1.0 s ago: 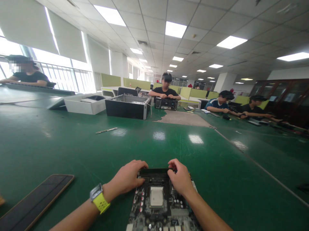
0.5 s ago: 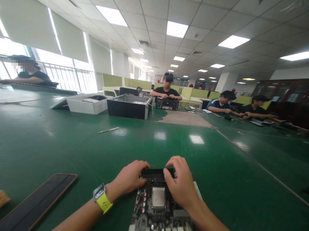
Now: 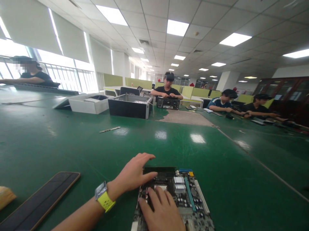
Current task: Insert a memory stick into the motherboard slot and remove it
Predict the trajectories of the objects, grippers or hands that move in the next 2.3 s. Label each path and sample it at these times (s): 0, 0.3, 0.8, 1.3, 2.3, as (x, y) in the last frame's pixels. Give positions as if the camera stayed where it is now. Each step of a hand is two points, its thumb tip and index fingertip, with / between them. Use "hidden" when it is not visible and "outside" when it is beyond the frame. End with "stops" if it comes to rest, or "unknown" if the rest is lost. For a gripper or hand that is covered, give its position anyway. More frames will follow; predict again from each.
black motherboard: (171, 201) (172, 202) (226, 165) (243, 166) (244, 166)
green memory stick: (159, 169) (161, 169) (215, 148) (230, 150) (229, 151)
left hand: (154, 173)/(155, 158) (153, 168)/(153, 158) (148, 163)/(147, 155) (148, 163)/(147, 156) (148, 173)/(147, 159)
right hand: (142, 215)/(140, 200) (141, 220)/(139, 199) (205, 163)/(207, 156) (219, 160)/(223, 156) (219, 159)/(223, 156)

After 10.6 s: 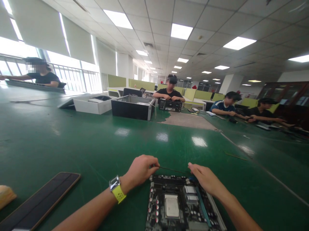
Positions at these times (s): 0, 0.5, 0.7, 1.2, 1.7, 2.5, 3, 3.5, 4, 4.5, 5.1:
green memory stick: (173, 169) (170, 172) (170, 175) stops
left hand: (158, 168)/(158, 170) (157, 173)/(160, 168) (156, 173)/(158, 174) (157, 173)/(161, 172) (158, 173)/(162, 172) (159, 173)/(163, 171) (159, 174)/(163, 172) (159, 174)/(163, 173) (159, 174)/(163, 174) (158, 175)/(163, 174) (158, 177)/(163, 175)
right hand: (189, 164)/(187, 174) (184, 174)/(183, 176) (184, 178)/(182, 180) (186, 180)/(183, 181) (187, 179)/(183, 181) (188, 180)/(182, 179) stops

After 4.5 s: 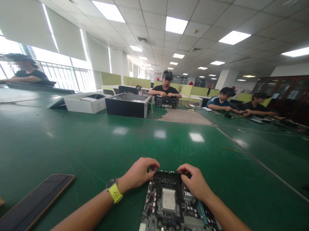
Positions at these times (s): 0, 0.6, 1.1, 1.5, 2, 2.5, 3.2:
left hand: (155, 172)/(160, 171) (155, 174)/(159, 171) (154, 172)/(159, 171) (154, 173)/(159, 171) (160, 176)/(164, 170) outside/(204, 227) unknown
right hand: (184, 176)/(178, 174) (184, 176)/(178, 174) (184, 177)/(178, 174) (184, 177)/(178, 174) (182, 177)/(178, 174) (200, 156)/(198, 164) (197, 160)/(198, 169)

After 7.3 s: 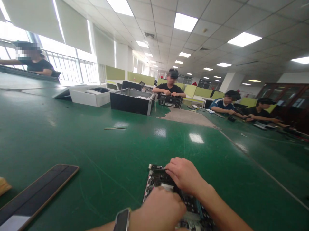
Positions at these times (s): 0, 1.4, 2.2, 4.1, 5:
black motherboard: (176, 198) (176, 200) (176, 200) (184, 190) (232, 160)
green memory stick: (169, 169) (167, 170) (167, 169) (174, 164) (221, 144)
left hand: (186, 222)/(180, 215) (153, 167)/(156, 168) (153, 168)/(157, 168) (150, 143)/(147, 146) (120, 132)/(115, 125)
right hand: (168, 171)/(169, 174) (178, 172)/(173, 172) (179, 173)/(173, 171) (148, 220)/(144, 208) (208, 158)/(207, 149)

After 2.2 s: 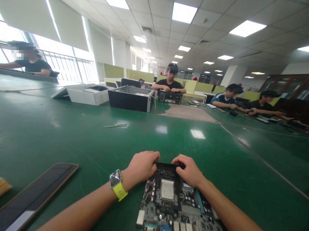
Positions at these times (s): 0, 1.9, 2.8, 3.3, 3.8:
black motherboard: (177, 195) (185, 185) (233, 155) (233, 155) (231, 153)
green memory stick: (167, 166) (174, 160) (222, 139) stops
left hand: (152, 165)/(156, 164) (149, 139)/(146, 142) (120, 129)/(114, 123) (117, 130)/(114, 127) unknown
right hand: (179, 169)/(173, 167) (149, 215)/(144, 204) (209, 154)/(208, 144) (215, 141)/(219, 140) (211, 141)/(216, 138)

